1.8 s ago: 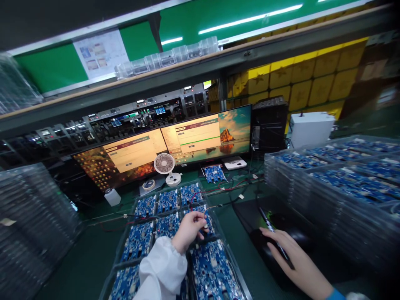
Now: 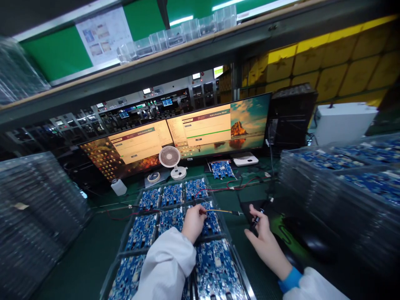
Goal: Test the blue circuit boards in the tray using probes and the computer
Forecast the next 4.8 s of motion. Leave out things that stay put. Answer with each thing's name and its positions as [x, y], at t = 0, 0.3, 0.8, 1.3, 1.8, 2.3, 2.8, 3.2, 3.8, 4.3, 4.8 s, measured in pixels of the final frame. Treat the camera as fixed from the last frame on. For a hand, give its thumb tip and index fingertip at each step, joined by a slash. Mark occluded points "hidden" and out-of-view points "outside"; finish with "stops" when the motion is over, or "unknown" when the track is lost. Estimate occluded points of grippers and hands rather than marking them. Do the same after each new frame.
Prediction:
black pen: [260, 216] [258, 216] [253, 216] [252, 217] [247, 221] stops
red and black test cable: [199, 195] [199, 195] [199, 195] [195, 199] [181, 193] [189, 178] [198, 186] [207, 187] [213, 186] stops
left hand: [204, 217]/[207, 214] [205, 218]/[207, 215] [205, 220]/[208, 217] [189, 209]/[186, 194] [175, 200]/[176, 202] [183, 190]/[188, 187] [197, 202]/[200, 199] [205, 201]/[208, 197] [208, 200]/[211, 197] stops
right hand: [244, 225]/[249, 213] [243, 226]/[249, 213] [240, 230]/[243, 215] [239, 230]/[242, 216] [239, 234]/[238, 218] [240, 235]/[238, 219] stops

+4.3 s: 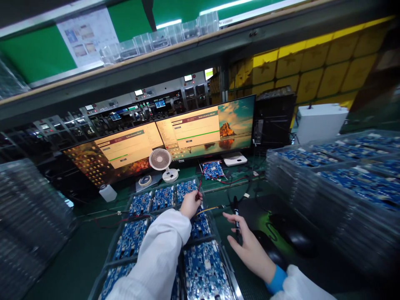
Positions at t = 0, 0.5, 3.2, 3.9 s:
black pen: [237, 222] [236, 221] [290, 226] [289, 224]
left hand: [198, 201]/[202, 199] [199, 203]/[203, 201] [208, 175]/[211, 175] [208, 168]/[205, 165]
right hand: [230, 235]/[226, 217] [230, 236]/[225, 218] [285, 232]/[275, 222] [285, 234]/[275, 222]

